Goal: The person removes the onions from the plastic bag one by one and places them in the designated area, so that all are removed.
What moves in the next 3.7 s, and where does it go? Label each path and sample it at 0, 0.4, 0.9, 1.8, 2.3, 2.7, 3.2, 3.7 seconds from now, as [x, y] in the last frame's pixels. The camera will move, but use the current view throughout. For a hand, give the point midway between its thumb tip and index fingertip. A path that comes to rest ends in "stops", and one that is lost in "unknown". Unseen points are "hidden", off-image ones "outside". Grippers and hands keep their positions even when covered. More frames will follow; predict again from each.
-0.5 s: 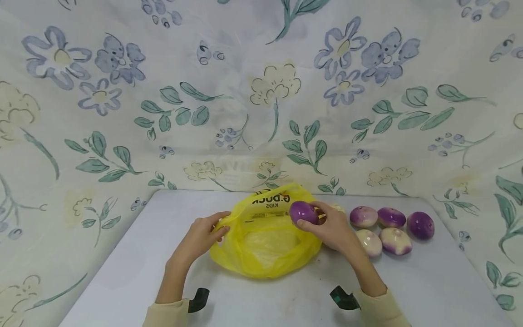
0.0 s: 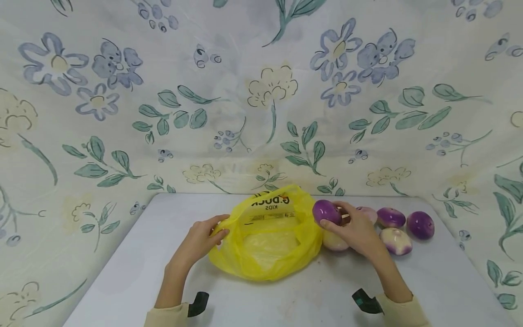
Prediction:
purple onion: [326, 213] [344, 213] [366, 213] [416, 220] [424, 232] [428, 239] [428, 241] [429, 243]
right hand: [312, 212] [330, 210] [352, 211] [402, 218] [412, 229] [413, 234] stops

